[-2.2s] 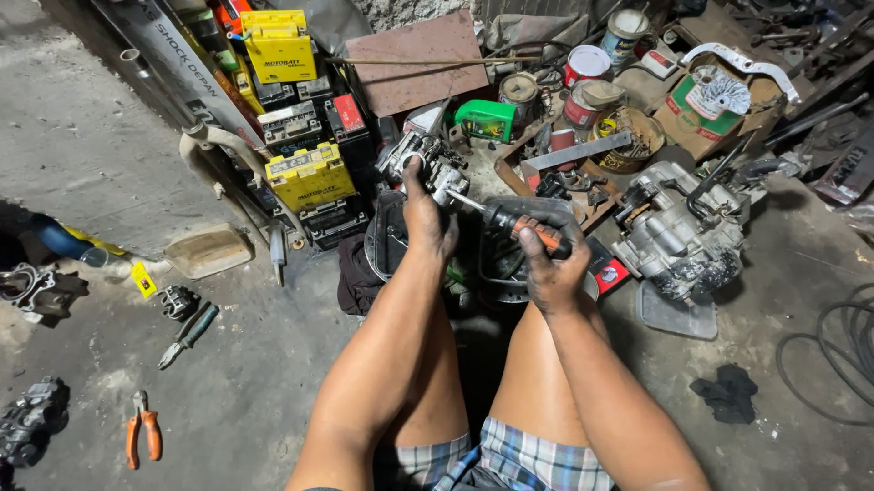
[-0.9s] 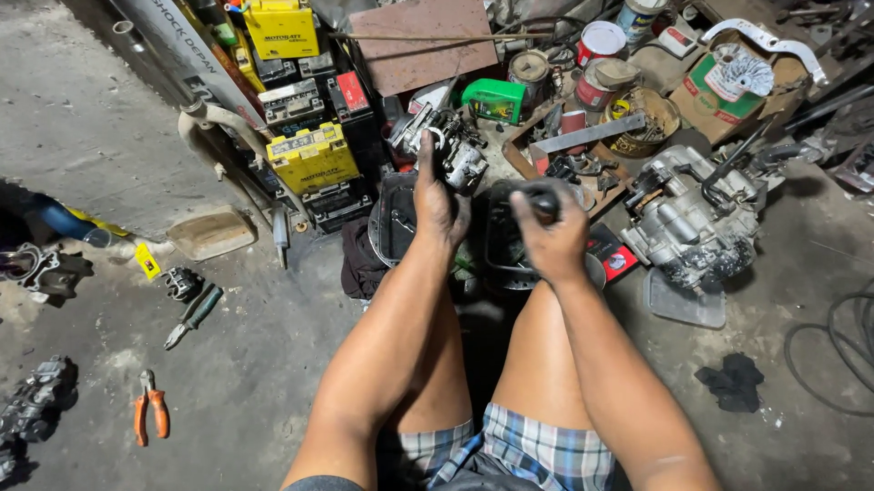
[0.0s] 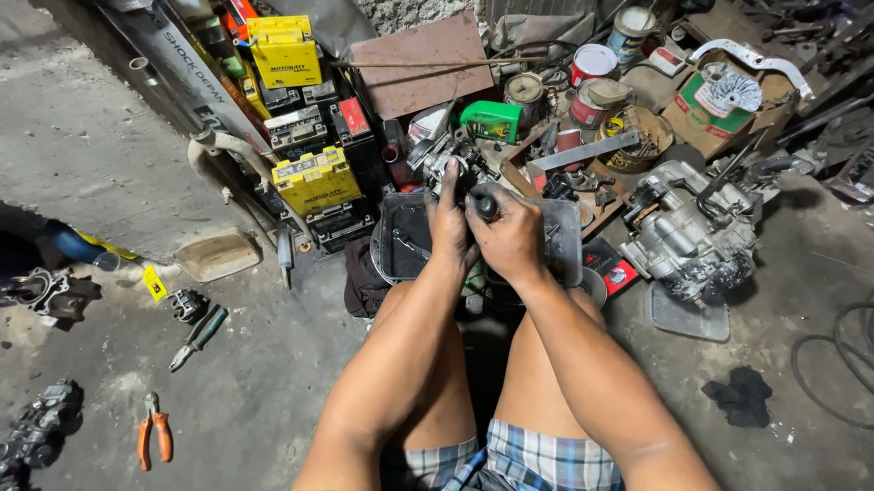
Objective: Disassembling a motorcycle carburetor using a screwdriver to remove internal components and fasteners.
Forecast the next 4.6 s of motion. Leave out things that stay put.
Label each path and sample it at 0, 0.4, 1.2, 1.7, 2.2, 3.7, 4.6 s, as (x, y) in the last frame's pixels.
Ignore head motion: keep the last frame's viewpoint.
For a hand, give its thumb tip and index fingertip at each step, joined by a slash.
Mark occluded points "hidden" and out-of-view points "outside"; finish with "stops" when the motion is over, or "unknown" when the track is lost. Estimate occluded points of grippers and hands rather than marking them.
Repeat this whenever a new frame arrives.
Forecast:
metal carburetor: (451, 162) (451, 163) (453, 163) (449, 168) (455, 166) (439, 166) (421, 162)
orange and black screwdriver: (485, 205) (487, 204) (499, 201) (531, 197) (537, 204) (542, 199) (515, 209)
left hand: (450, 163)/(427, 190) (452, 165)/(427, 191) (461, 165)/(429, 188) (445, 156)/(431, 175) (452, 160)/(454, 167) (406, 155)/(439, 153) (392, 151)/(431, 151)
right hand: (470, 201)/(472, 195) (472, 201)/(477, 189) (477, 205)/(482, 197) (505, 195)/(512, 195) (524, 217)/(530, 210) (561, 200)/(583, 208) (517, 222)/(529, 204)

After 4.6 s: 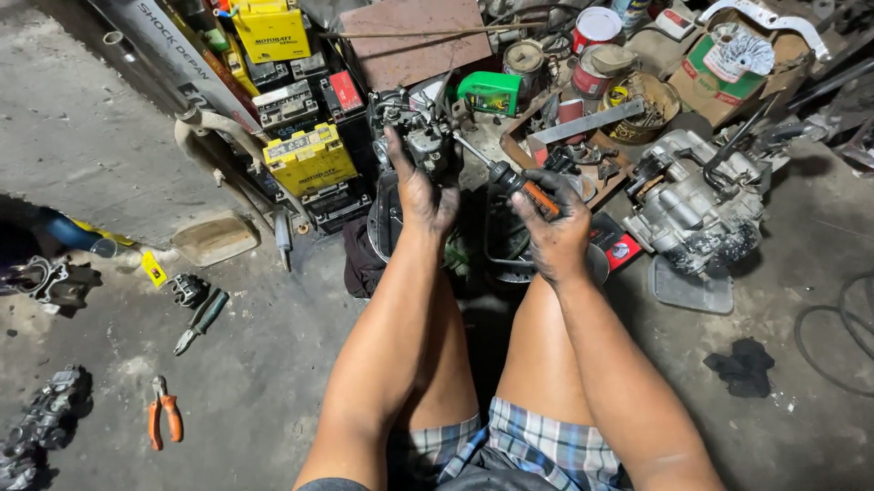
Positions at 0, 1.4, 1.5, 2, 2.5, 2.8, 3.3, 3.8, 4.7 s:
orange and black screwdriver: (513, 181) (515, 185) (515, 185) (521, 188) (527, 186) (521, 190) (508, 197) stops
left hand: (384, 123)/(425, 122) (414, 132)/(415, 140) (417, 137)/(412, 147) (419, 147)/(412, 164) (422, 120)/(414, 141) (384, 125)/(412, 123) (385, 128)/(403, 137) (386, 124)/(394, 133) (389, 115)/(411, 124)
right hand: (515, 196)/(528, 176) (507, 202)/(531, 177) (528, 189)/(533, 178) (537, 188)/(546, 174) (541, 189)/(555, 173) (559, 184)/(553, 185) (529, 201)/(522, 196) (499, 224)/(510, 202) (513, 203)/(512, 203)

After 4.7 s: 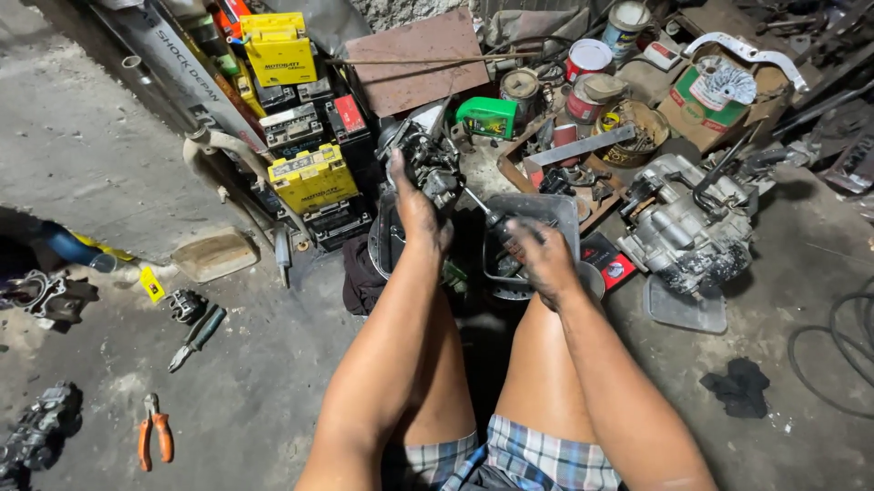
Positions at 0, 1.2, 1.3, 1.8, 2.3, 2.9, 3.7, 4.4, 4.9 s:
right hand: (509, 224)/(508, 224) (509, 223)/(522, 211) (536, 205)/(523, 203) (533, 208)/(526, 208) (536, 213)/(525, 210) (503, 229)/(520, 204) (510, 227)/(518, 214) (508, 226)/(512, 224) (513, 226)/(509, 229)

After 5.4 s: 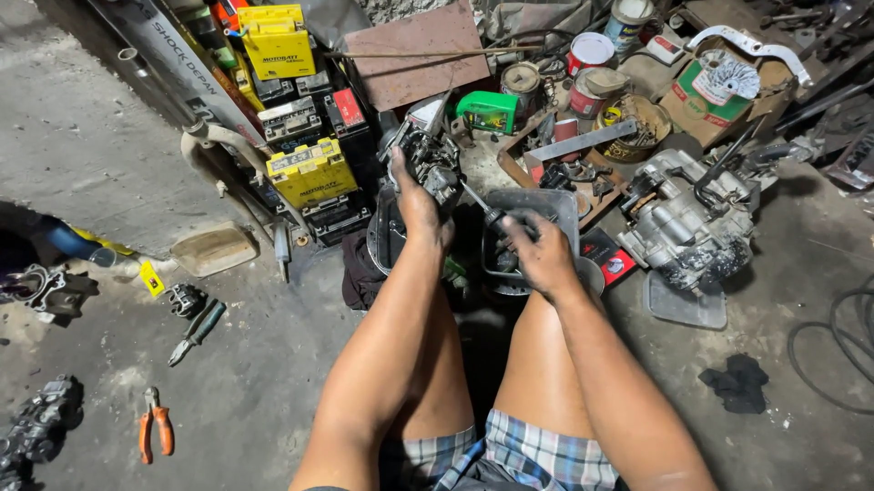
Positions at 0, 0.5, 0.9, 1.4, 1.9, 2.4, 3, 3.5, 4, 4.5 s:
orange and black screwdriver: (500, 221) (502, 217) (502, 219) (503, 218) (501, 217) (499, 218) (501, 220) (500, 224) (501, 222) (517, 179)
left hand: (394, 136)/(417, 153) (388, 137)/(415, 151) (385, 138)/(418, 151) (389, 137)/(421, 149) (389, 138)/(421, 149) (387, 135)/(421, 145) (390, 130)/(428, 139) (386, 140)/(428, 144) (380, 144)/(425, 137) (392, 131)/(434, 134)
right hand: (504, 223)/(504, 223) (517, 216)/(515, 209) (529, 203)/(519, 210) (511, 217)/(512, 216) (507, 219)/(508, 217) (501, 221)/(504, 215) (491, 232)/(499, 214) (488, 235)/(500, 213) (492, 234)/(501, 214) (491, 188)/(503, 187)

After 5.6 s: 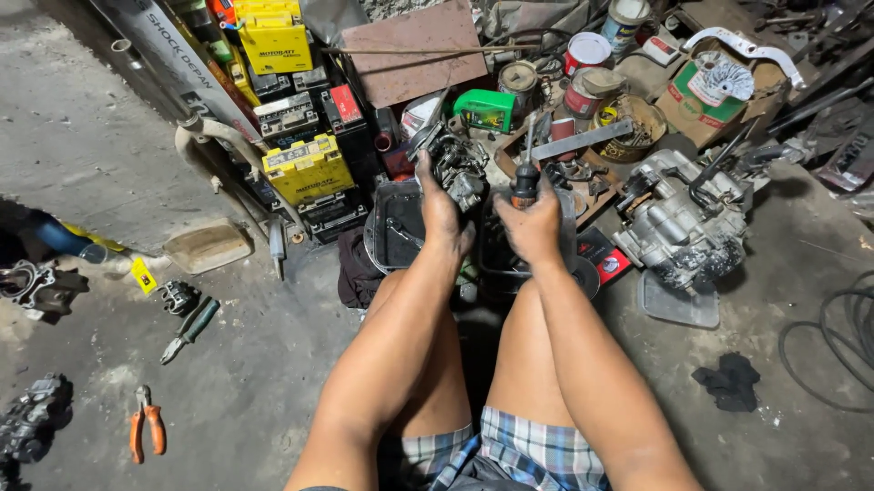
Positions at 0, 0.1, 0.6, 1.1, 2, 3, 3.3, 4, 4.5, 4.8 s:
metal carburetor: (448, 160) (448, 160) (449, 168) (449, 166) (454, 166) (458, 165) (446, 164) (386, 156) stops
orange and black screwdriver: (526, 179) (527, 185) (526, 201) (530, 192) (524, 187) (522, 190) (527, 188) (486, 187) (446, 203) (446, 203)
carburetor float bowl: (464, 190) (466, 190) (466, 194) (467, 193) (473, 193) (483, 197) (482, 197) (449, 198) hidden hidden
left hand: (419, 144)/(438, 155) (418, 144)/(437, 156) (420, 148)/(435, 160) (419, 152)/(439, 161) (429, 151)/(456, 158) (440, 149)/(437, 167) (413, 144)/(438, 154) (346, 141)/(389, 147) stops
right hand: (494, 197)/(513, 185) (508, 210)/(525, 193) (512, 230)/(530, 209) (520, 216)/(538, 198) (478, 202)/(508, 191) (480, 202)/(502, 190) (496, 201)/(513, 194) (461, 197)/(476, 199) (438, 218)/(451, 212) (452, 214)/(453, 216)

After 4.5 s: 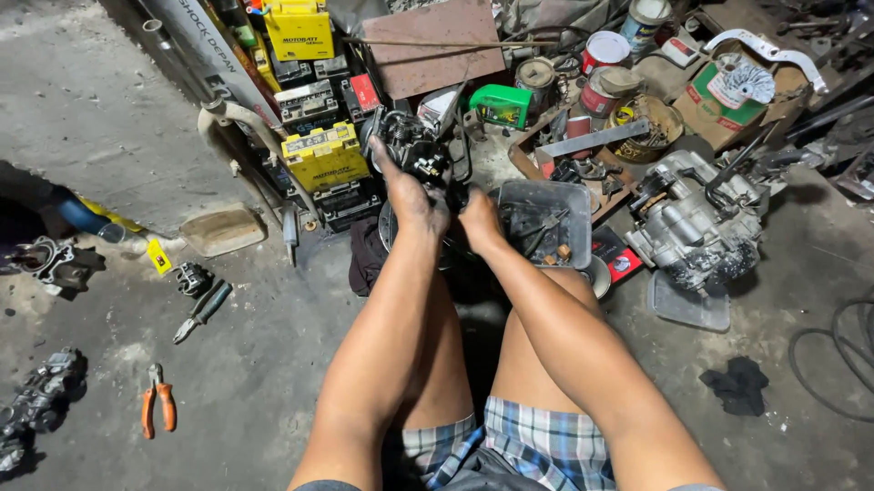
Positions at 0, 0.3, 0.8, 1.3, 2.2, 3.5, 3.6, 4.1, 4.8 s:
metal carburetor: (407, 146) (407, 147) (413, 144) (458, 139) (447, 134) (436, 128) stops
orange and black screwdriver: (460, 195) (460, 195) (489, 175) (529, 173) (536, 191) (526, 199) (526, 199) (536, 187) (532, 187)
left hand: (369, 131)/(410, 135) (366, 129)/(407, 133) (368, 128)/(415, 132) (419, 110)/(457, 118) (420, 125)/(451, 125) (387, 126)/(446, 120) (388, 124)/(448, 122) (394, 125)/(452, 120) (414, 132)/(435, 129)
right hand: (452, 210)/(465, 205) (466, 207)/(466, 209) (474, 175)/(480, 178) (534, 167)/(536, 154) (517, 207)/(535, 182) (521, 211)/(536, 192) (520, 210)/(535, 192) (527, 202)/(547, 183) (524, 205)/(543, 183)

